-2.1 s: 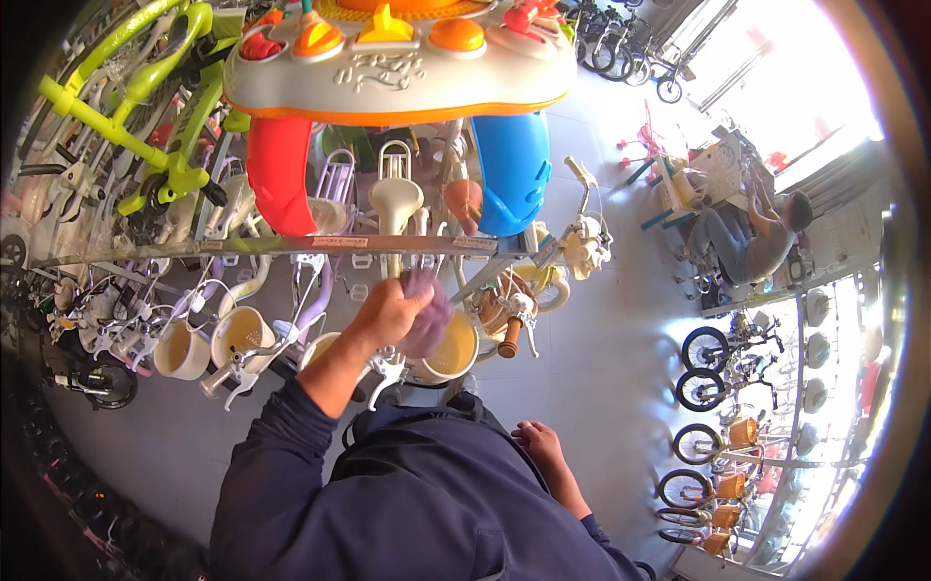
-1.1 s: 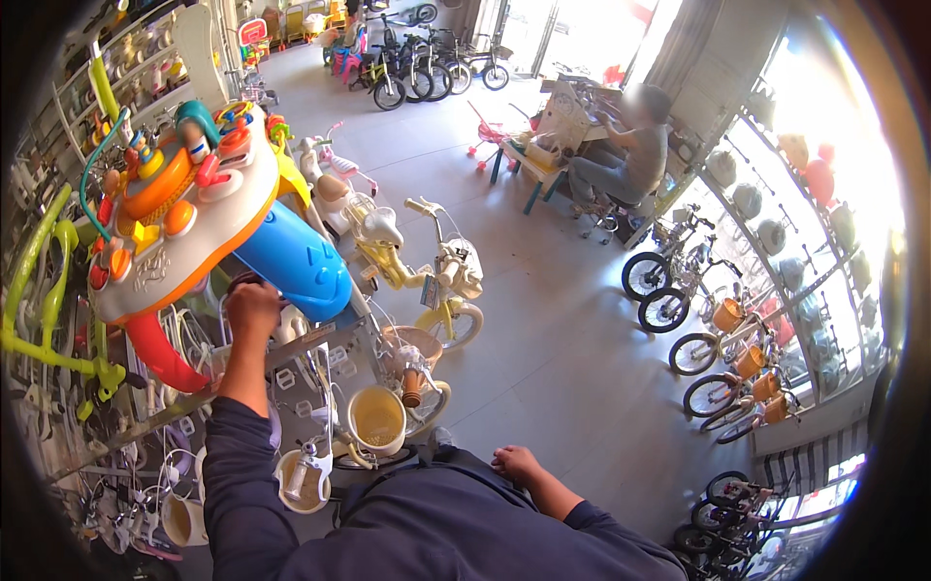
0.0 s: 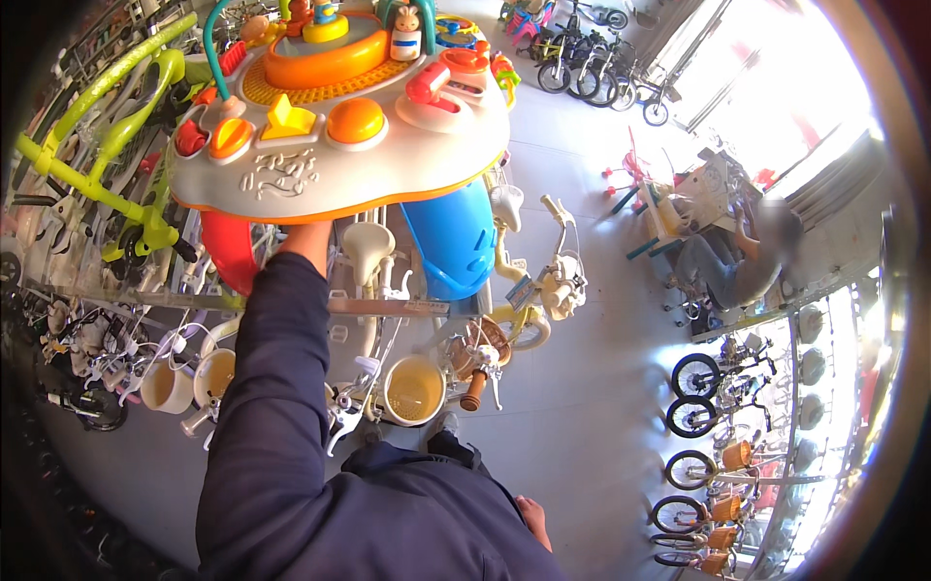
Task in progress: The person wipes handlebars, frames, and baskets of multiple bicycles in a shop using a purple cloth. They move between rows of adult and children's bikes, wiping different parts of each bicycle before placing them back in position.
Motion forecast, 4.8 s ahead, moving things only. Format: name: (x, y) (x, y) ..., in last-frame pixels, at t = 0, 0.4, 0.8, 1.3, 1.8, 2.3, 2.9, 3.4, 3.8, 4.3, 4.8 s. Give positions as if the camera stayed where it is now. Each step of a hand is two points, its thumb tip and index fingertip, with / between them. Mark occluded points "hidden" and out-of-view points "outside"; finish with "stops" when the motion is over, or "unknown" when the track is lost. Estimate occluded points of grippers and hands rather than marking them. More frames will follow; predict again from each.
purple cloth: (368, 252) (368, 271) (256, 318) (194, 283) (213, 390) (201, 441) (147, 355) (140, 359) (131, 379) (229, 503) (191, 527)
left hand: (344, 174)/(332, 167) (392, 304)/(390, 276) (246, 326)/(246, 314) (209, 296)/(205, 286) (210, 405)/(208, 402) (183, 421)/(191, 422) (152, 362)/(145, 358) (145, 372)/(141, 369) (138, 397)/(137, 402) (208, 495)/(219, 496) (179, 535)/(187, 532)
right hand: (519, 497)/(512, 501) (514, 461)/(513, 461) (512, 463)/(515, 466) (512, 469)/(516, 474) (502, 481)/(506, 483) (489, 471)/(490, 472) (387, 462)/(392, 462) (363, 441)/(372, 443) (353, 435)/(360, 438) (329, 465)/(333, 460) (193, 516)/(197, 510)

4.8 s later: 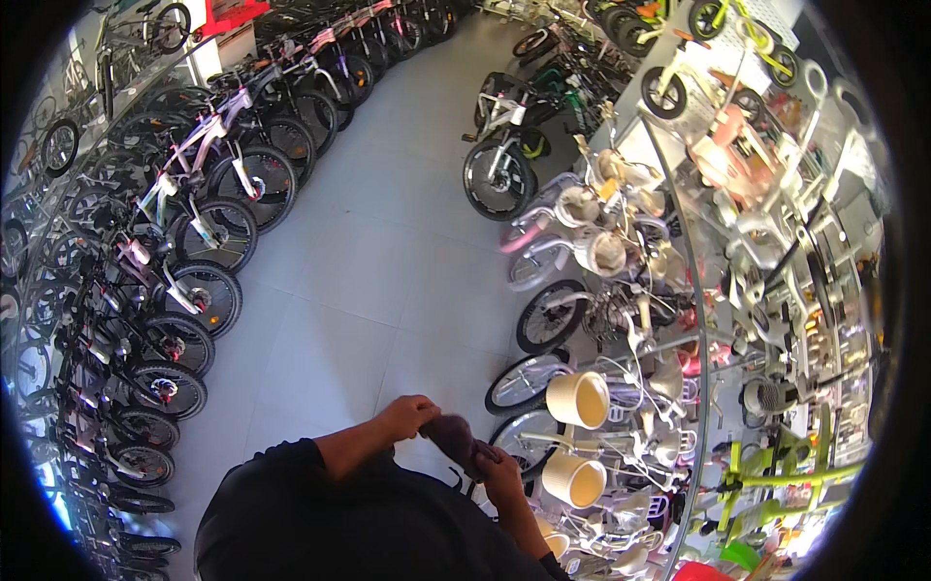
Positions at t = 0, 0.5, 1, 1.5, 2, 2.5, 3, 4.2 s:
purple cloth: (452, 437) (443, 332) (441, 218) (429, 138) (433, 106) (421, 72) (440, 76) (443, 86)
white mountain bike with black saddle: (502, 115) (502, 115) (502, 115) (502, 115) (502, 115) (502, 112) (490, 113) (448, 144)
left hand: (440, 412)/(439, 419) (431, 341)/(425, 330) (418, 202)/(422, 208) (408, 126)/(408, 133) (425, 103)/(422, 109) (420, 67)/(420, 72) (438, 71)/(433, 74) (447, 84)/(447, 88)
right hand: (477, 457)/(475, 452) (446, 335)/(440, 333) (448, 220)/(447, 228) (447, 135)/(449, 135) (444, 100)/(444, 104) (517, 104)/(510, 109) (472, 102)/(470, 105) (399, 106)/(397, 103)

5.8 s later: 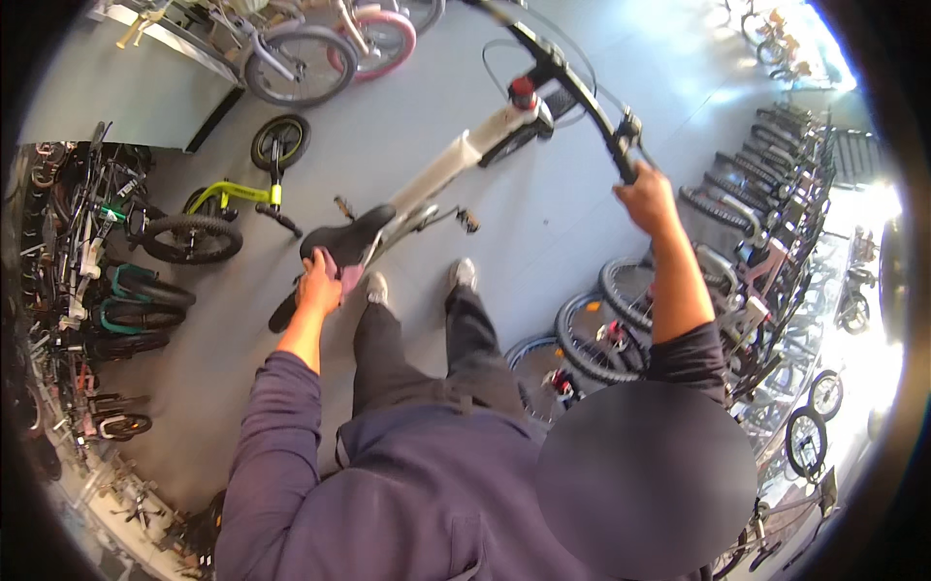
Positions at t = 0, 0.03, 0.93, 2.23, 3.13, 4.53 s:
purple cloth: (340, 272) (341, 275) (319, 249) hidden (353, 278) (541, 93)
white mountain bike with black saddle: (433, 179) (432, 179) (431, 168) (456, 233) (439, 185) (418, 186)
left hand: (331, 283)/(314, 250) (329, 284)/(312, 249) (314, 260)/(295, 220) (409, 312)/(348, 311) (339, 278)/(311, 264) (376, 288)/(319, 256)
right hand: (618, 187)/(632, 177) (617, 183)/(630, 174) (603, 124)/(612, 122) (648, 302)/(650, 302) (626, 207)/(629, 202) (558, 53)/(555, 37)

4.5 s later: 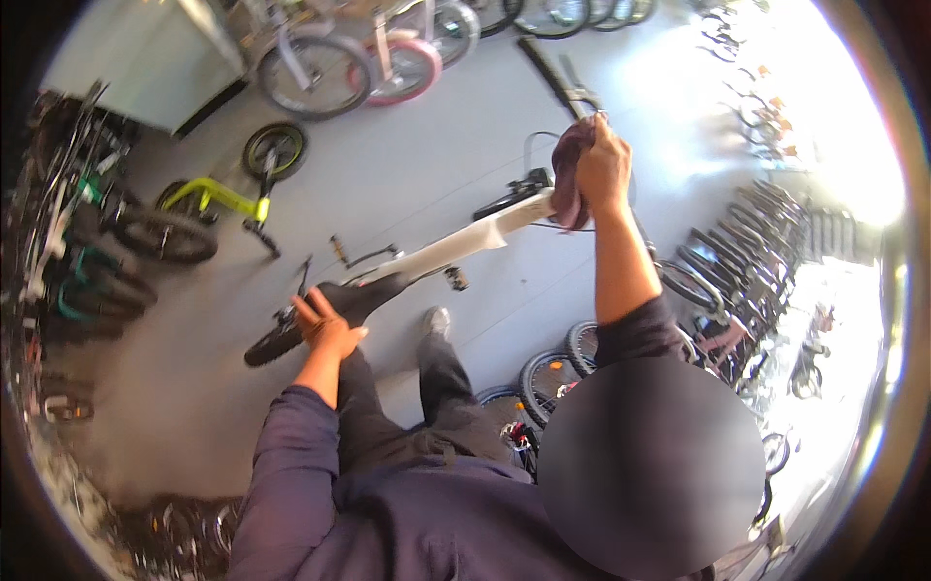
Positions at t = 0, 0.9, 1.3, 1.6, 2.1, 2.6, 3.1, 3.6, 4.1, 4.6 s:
purple cloth: (572, 174) (357, 276) (384, 332) (425, 283) (430, 305) (436, 332) (365, 320) (336, 345) (389, 332) (517, 230)
white mountain bike with black saddle: (448, 251) (446, 239) (444, 246) (440, 244) (445, 246) (453, 236) (478, 248) (458, 247) (516, 228) (640, 150)
left hand: (360, 329)/(307, 287) (321, 314)/(311, 280) (366, 306)/(330, 269) (357, 293)/(337, 278) (359, 293)/(339, 277) (404, 323)/(397, 303) (357, 319)/(362, 316) (321, 319)/(326, 324) (377, 316)/(382, 318) (515, 209)/(522, 212)
right hand: (598, 139)/(598, 123) (360, 335)/(345, 311) (388, 351)/(383, 338) (432, 280)/(428, 280) (323, 362)/(325, 360) (421, 366)/(423, 360) (634, 242)/(657, 231) (642, 274)/(654, 278) (667, 270)/(673, 275) (708, 195)/(712, 196)

